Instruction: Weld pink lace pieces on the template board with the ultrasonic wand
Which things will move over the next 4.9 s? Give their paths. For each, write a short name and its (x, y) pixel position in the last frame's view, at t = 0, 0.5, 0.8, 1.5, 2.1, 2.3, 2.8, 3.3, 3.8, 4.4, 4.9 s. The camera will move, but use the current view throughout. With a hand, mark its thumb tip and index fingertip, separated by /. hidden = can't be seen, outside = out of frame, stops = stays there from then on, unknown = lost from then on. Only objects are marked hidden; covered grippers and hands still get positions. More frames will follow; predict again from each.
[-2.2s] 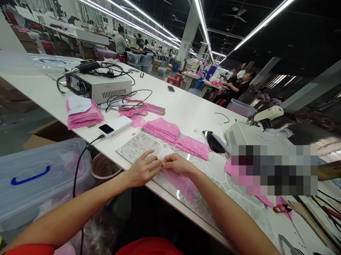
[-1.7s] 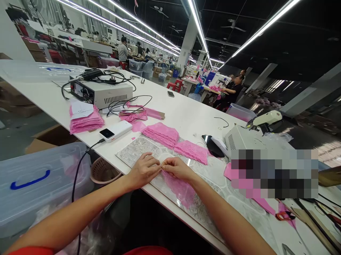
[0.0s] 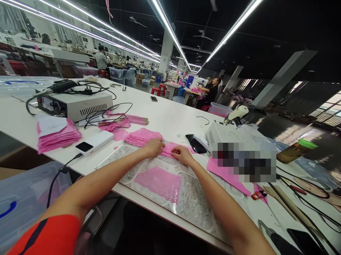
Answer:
pink lace piece: (169, 148) (174, 149) (177, 149) (181, 148) (199, 152) (219, 165) (245, 209) (242, 204) stops
plain pink mesh piece: hidden hidden hidden hidden hidden hidden hidden (227, 170) (224, 168) (219, 188) (216, 198)
plain pink mesh piece: hidden hidden hidden hidden hidden hidden hidden hidden hidden (219, 190) (217, 200)
left hand: (164, 150)/(163, 148) (167, 150)/(166, 146) (171, 155)/(168, 151) (173, 145)/(175, 144) (190, 153)/(185, 150) (193, 162)/(193, 161) (193, 194)/(196, 199) (218, 165)/(216, 161) (218, 164)/(216, 160) (210, 177)/(209, 178) (203, 193)/(202, 194)
right hand: (173, 154)/(172, 153) (177, 154)/(174, 156) (177, 154)/(174, 155) (175, 150)/(173, 145) (196, 143)/(194, 142) (218, 162)/(215, 162) (244, 215)/(240, 207) (237, 180)/(233, 177) (236, 178)/(232, 177) (235, 196)/(230, 194) (237, 218)/(231, 214)

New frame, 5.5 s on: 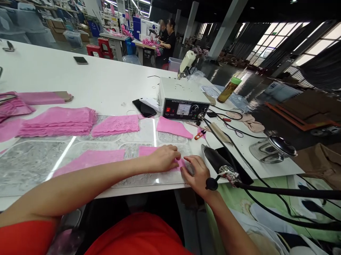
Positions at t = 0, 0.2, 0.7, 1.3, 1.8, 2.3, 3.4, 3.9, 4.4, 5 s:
plain pink mesh piece: (149, 152) (151, 152) (150, 153) (148, 152) (148, 153) (148, 152) (147, 154) (122, 156) (102, 164) (102, 169)
plain pink mesh piece: (150, 152) (152, 152) (151, 154) (148, 153) (149, 154) (148, 153) (165, 163) stops
left hand: (176, 164)/(176, 163) (178, 165)/(178, 165) (178, 161)/(178, 165) (177, 162)/(175, 168) (179, 163)/(177, 168) (179, 163)/(178, 167) (135, 136)/(130, 140) (96, 142)/(89, 148) (61, 163)/(60, 165) (58, 182)/(72, 181)
right hand: (184, 166)/(183, 159) (188, 168)/(186, 162) (188, 168)/(186, 166) (186, 167)/(185, 167) (186, 165)/(184, 169) (183, 165)/(182, 167) (183, 170)/(183, 169) (131, 171)/(131, 172) (116, 172)/(115, 177) (107, 181)/(107, 185)

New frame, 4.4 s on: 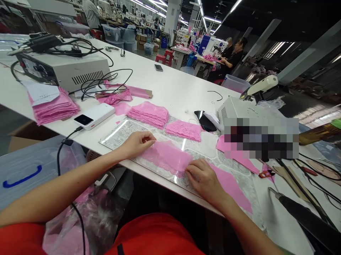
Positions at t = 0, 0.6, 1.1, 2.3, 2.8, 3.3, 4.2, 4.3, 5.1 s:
black ultrasonic welding wand: (308, 222) (308, 222) (308, 222) (308, 222) (308, 222) (312, 220) outside outside outside
left hand: (156, 143)/(153, 144) (154, 157)/(158, 159) (155, 150)/(159, 147) (174, 170)/(184, 159) (193, 179)/(203, 168) (233, 200)/(241, 190) (242, 214)/(254, 205) (242, 215)/(254, 206) (244, 217)/(253, 205)
right hand: (188, 169)/(184, 173) (180, 173)/(178, 176) (181, 174)/(175, 173) (189, 180)/(183, 174) (245, 198)/(241, 191) (288, 201)/(316, 206) outside outside outside

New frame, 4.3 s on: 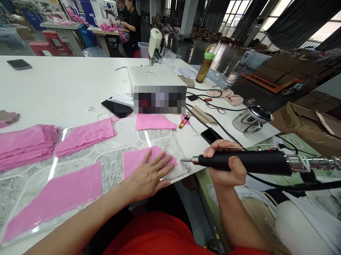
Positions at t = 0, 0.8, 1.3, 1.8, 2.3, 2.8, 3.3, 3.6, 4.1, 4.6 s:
black ultrasonic welding wand: (249, 162) (239, 163) (239, 162) (207, 166) (169, 176) (167, 175) (168, 178) (149, 183) (133, 192) (130, 193)
left hand: (169, 182)/(176, 165) (171, 183)/(176, 165) (170, 184)/(175, 164) (106, 188)/(128, 175) (113, 190)/(131, 180) (116, 189)/(130, 181) (84, 192)/(100, 176) (74, 216)/(92, 197) (75, 223)/(91, 202) (81, 226)/(92, 202)
right hand: (232, 155)/(223, 148) (220, 159)/(211, 152) (215, 157)/(211, 154) (195, 165)/(187, 159) (148, 181)/(139, 173) (145, 181)/(138, 173) (144, 182)/(137, 174) (126, 191)/(117, 181) (106, 203)/(100, 193) (103, 204)/(96, 193)

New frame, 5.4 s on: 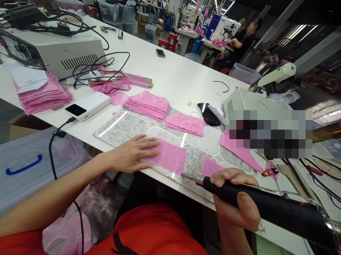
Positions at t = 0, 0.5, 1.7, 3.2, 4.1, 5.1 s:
black ultrasonic welding wand: (269, 208) (223, 181) (170, 157) (209, 137) (251, 155) (255, 156)
left hand: (151, 165)/(161, 154) (127, 150)/(143, 151) (127, 151)/(141, 155) (130, 156)/(140, 152) (164, 155)/(169, 154) (182, 160)/(186, 158)
right hand: (242, 194)/(234, 185) (208, 173)/(202, 161) (161, 153)/(158, 145) (195, 130)/(194, 128) (233, 147)/(230, 141) (231, 147)/(231, 141)

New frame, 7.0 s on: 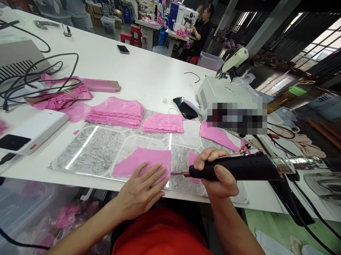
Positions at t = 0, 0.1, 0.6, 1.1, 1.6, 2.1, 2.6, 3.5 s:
black ultrasonic welding wand: (240, 169) (241, 167) (233, 161) (229, 155) (209, 147) (204, 145) (192, 143) (169, 142)
left hand: (162, 191)/(170, 180) (162, 190)/(170, 180) (163, 191)/(169, 180) (144, 182)/(150, 169) (128, 177)/(134, 164) (128, 178)/(132, 166) (129, 179)/(131, 167) (117, 190)/(120, 177)
right hand: (217, 167)/(211, 161) (219, 164)/(213, 158) (211, 157)/(207, 152) (206, 148)/(203, 144) (190, 142)/(189, 139) (185, 140)/(183, 138) (174, 139)/(173, 137) (154, 140)/(153, 137)

